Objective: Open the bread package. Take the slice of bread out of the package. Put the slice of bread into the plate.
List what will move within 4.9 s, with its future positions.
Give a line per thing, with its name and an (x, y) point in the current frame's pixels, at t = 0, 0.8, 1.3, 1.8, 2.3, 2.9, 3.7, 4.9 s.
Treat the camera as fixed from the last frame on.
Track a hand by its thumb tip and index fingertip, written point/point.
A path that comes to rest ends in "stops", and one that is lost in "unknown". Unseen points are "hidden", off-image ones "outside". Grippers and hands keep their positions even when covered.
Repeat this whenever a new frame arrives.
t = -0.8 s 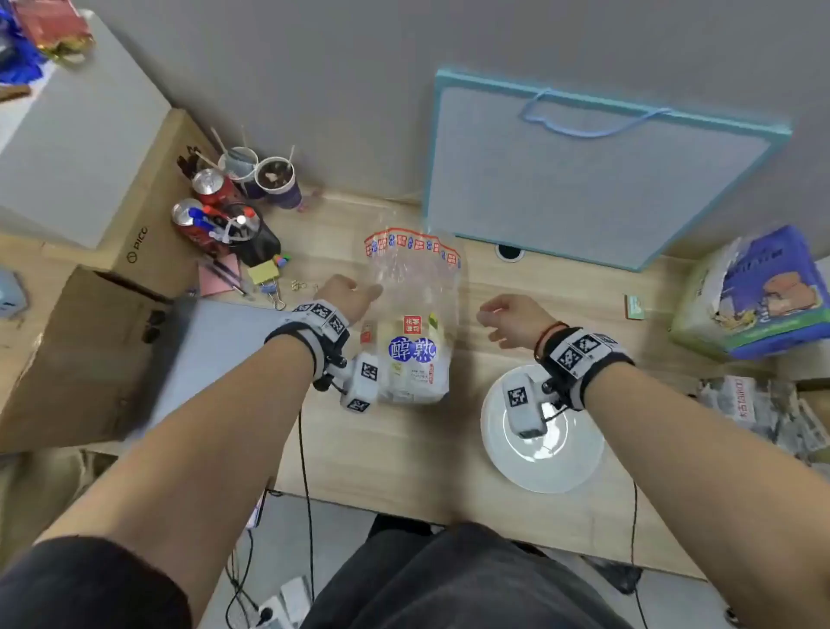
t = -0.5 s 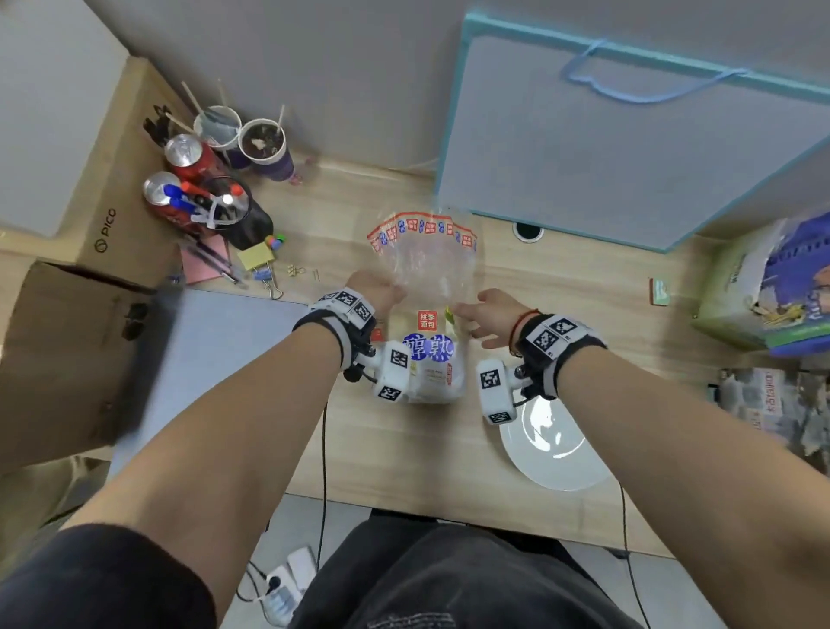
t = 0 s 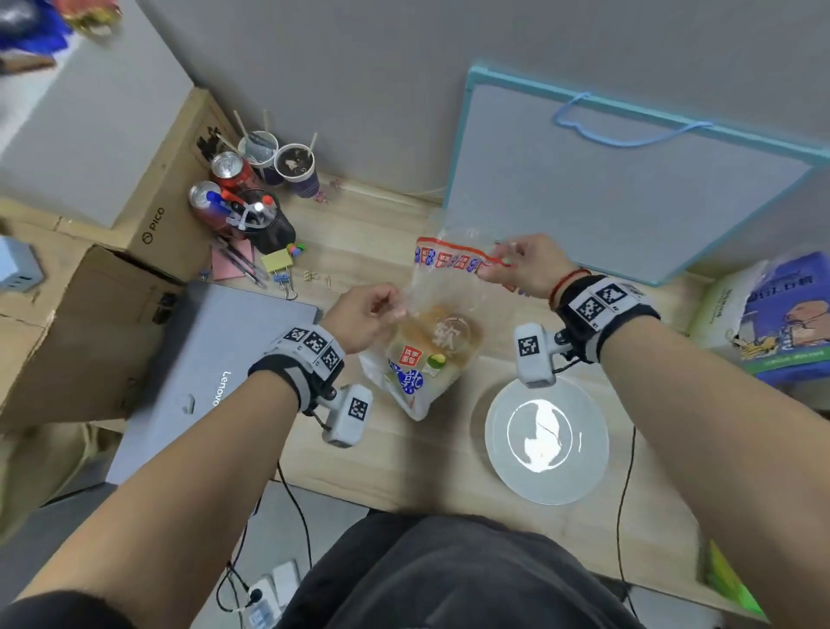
clear plastic bread bag: (434, 331) (456, 348) (447, 349) (442, 338) (440, 331) (378, 309) (324, 323) (324, 323)
stack of white bread slices: hidden hidden (449, 330) (457, 317) (467, 302) (562, 293) (573, 380) (570, 417)
left hand: (404, 314)/(398, 317) (434, 327)/(401, 275) (429, 336)/(415, 288) (404, 342)/(398, 306) (470, 387)/(427, 335) (364, 301)/(343, 322) (557, 360)/(537, 369) (546, 424)/(518, 389)
right hand: (466, 271)/(482, 265) (465, 317)/(478, 315) (456, 338)/(481, 336) (465, 337)/(468, 341) (470, 310)/(494, 299) (562, 292)/(572, 283) (589, 390)/(580, 373) (570, 425)/(576, 415)

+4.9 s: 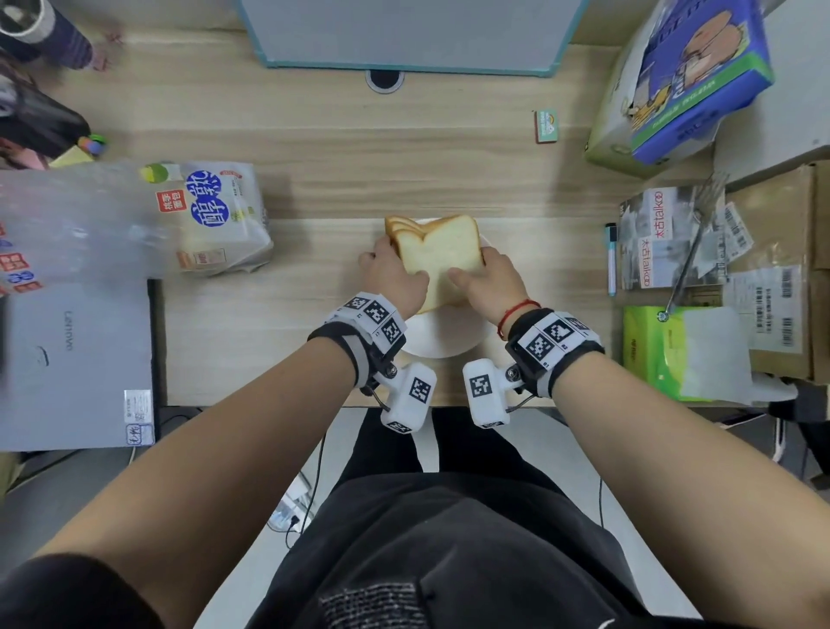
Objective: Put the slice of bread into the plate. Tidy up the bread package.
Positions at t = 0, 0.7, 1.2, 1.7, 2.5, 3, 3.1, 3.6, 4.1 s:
clear plastic bread bag: (136, 223) (136, 223) (136, 223) (136, 223) (136, 223) (136, 223) (136, 223) (142, 221) (172, 73)
stack of white bread slices: (436, 257) (431, 270) (432, 282) (432, 281) (429, 249) (426, 204) (425, 203) (429, 174) (429, 174)
round white plate: (438, 298) (438, 298) (438, 298) (438, 298) (433, 257) (428, 212) stops
left hand: (422, 273)/(390, 243) (421, 285)/(383, 275) (404, 301)/(388, 293) (403, 303)/(389, 293) (367, 276)/(363, 256) (362, 232)/(361, 206) (361, 232)/(359, 204) (142, 191)/(212, 231) (103, 51)/(138, 81)
right hand: (447, 267)/(463, 257) (460, 285)/(467, 283) (465, 304)/(474, 299) (467, 309)/(475, 301) (502, 268)/(498, 252) (497, 226)/(491, 214) (498, 221)/(495, 208) (271, 161)/(283, 128) (188, 169)/(239, 122)

